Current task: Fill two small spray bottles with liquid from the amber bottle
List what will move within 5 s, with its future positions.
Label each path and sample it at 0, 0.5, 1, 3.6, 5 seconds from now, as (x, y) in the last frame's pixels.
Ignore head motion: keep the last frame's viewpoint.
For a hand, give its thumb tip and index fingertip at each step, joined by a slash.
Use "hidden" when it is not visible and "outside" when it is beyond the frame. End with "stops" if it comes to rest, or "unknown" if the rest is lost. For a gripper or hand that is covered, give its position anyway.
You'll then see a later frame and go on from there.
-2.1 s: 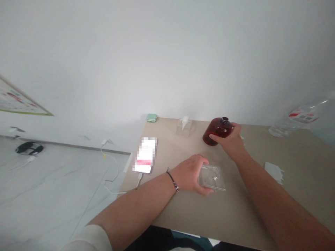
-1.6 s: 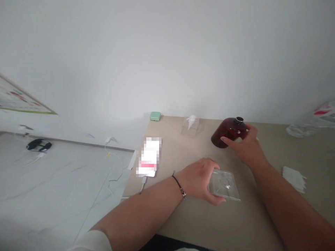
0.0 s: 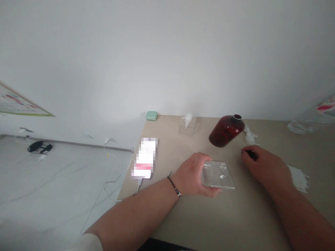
white tissue: (298, 179) (298, 179) (298, 179) hidden (232, 176)
black bottle cap: (251, 154) (245, 154) (243, 154) stops
left hand: (221, 195)/(213, 161) (218, 187)/(211, 157) stops
right hand: (243, 151)/(243, 152) (237, 151)/(241, 150) (235, 152)/(236, 151) unknown

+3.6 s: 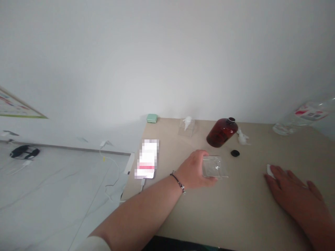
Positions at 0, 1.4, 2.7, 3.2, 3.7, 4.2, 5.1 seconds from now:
white tissue: hidden (230, 170) (219, 169) (220, 168) (220, 171) (224, 172) (251, 165)
left hand: (219, 182)/(209, 156) (218, 181)/(210, 157) (220, 188)/(210, 153) (222, 193)/(209, 155) (220, 189)/(209, 151) (222, 189)/(207, 161) (220, 186)/(206, 151)

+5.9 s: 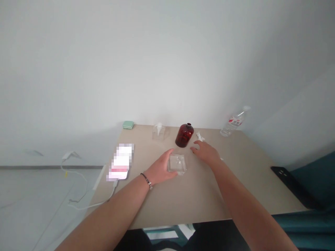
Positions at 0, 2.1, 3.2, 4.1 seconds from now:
white spray pump cap: (200, 137) (178, 155) stops
left hand: (177, 173)/(174, 149) (178, 170)/(172, 146) (179, 171)/(174, 147) (182, 161)/(182, 154)
right hand: (193, 146)/(195, 143) (185, 155)/(178, 155) (181, 159)/(177, 153) (179, 160)/(174, 155)

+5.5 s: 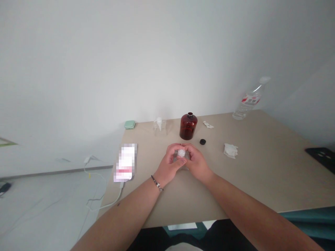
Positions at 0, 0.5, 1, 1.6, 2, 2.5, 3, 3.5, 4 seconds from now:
amber bottle: (188, 126) (188, 126) (188, 126) (188, 126) (188, 126) (187, 127) (185, 125) (184, 122) (182, 123)
clear square spray bottle: (181, 160) (182, 161) (206, 141) (198, 125) (198, 125) (194, 126) (190, 128) stops
white spray pump cap: (181, 153) (181, 152) (215, 123) (204, 117) (204, 117) hidden hidden hidden (203, 119)
left hand: (186, 158)/(185, 150) (173, 154)/(172, 141) (166, 145)/(170, 141) (170, 146)/(172, 142) (171, 146)/(173, 142) stops
right hand: (178, 155)/(180, 154) (178, 157)/(177, 150) (208, 127)/(208, 125) (200, 119)/(203, 122) (208, 121)/(204, 116) (185, 124)/(193, 102) (183, 121)/(189, 102) (184, 121)/(189, 103) (213, 138)/(211, 134)

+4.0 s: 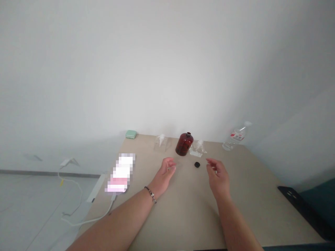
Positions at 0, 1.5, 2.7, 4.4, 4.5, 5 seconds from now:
amber bottle: (184, 144) (179, 164) (189, 179) (181, 168) (182, 168) (186, 180)
white tissue: (221, 177) (221, 177) (218, 175) (201, 163) (201, 162) (209, 166)
left hand: (174, 165)/(173, 161) (183, 179)/(170, 156) (187, 196)/(183, 170) (176, 177)/(174, 160) (175, 176)/(175, 159) (186, 203)/(181, 173)
right hand: (209, 163)/(207, 158) (180, 167)/(190, 141) (221, 172)/(214, 173) (202, 166)/(204, 167) (202, 167)/(204, 168) (211, 167)/(209, 169)

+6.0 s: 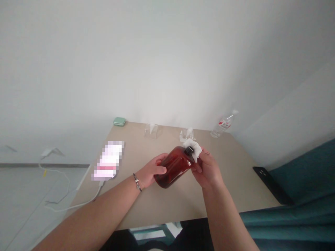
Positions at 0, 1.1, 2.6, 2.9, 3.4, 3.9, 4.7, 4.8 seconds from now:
amber bottle: (174, 167) (170, 149) (171, 129) stops
clear square spray bottle: (151, 131) (151, 131) (151, 131) (149, 130) (158, 126) (169, 157) (167, 160) (167, 160)
white tissue: (194, 148) (208, 163) stops
left hand: (168, 171)/(176, 158) (173, 165)/(163, 143) (161, 151)/(157, 143) (160, 152)/(158, 143) (156, 154)/(149, 142) (170, 167)/(163, 145) (170, 169)/(167, 149) (170, 169)/(168, 148)
right hand: (194, 150)/(192, 152) (171, 149)/(181, 127) (150, 134)/(153, 112) (150, 135)/(151, 114) (158, 131)/(161, 104) (167, 167)/(168, 141) (168, 157)/(166, 153) (169, 157)/(167, 153)

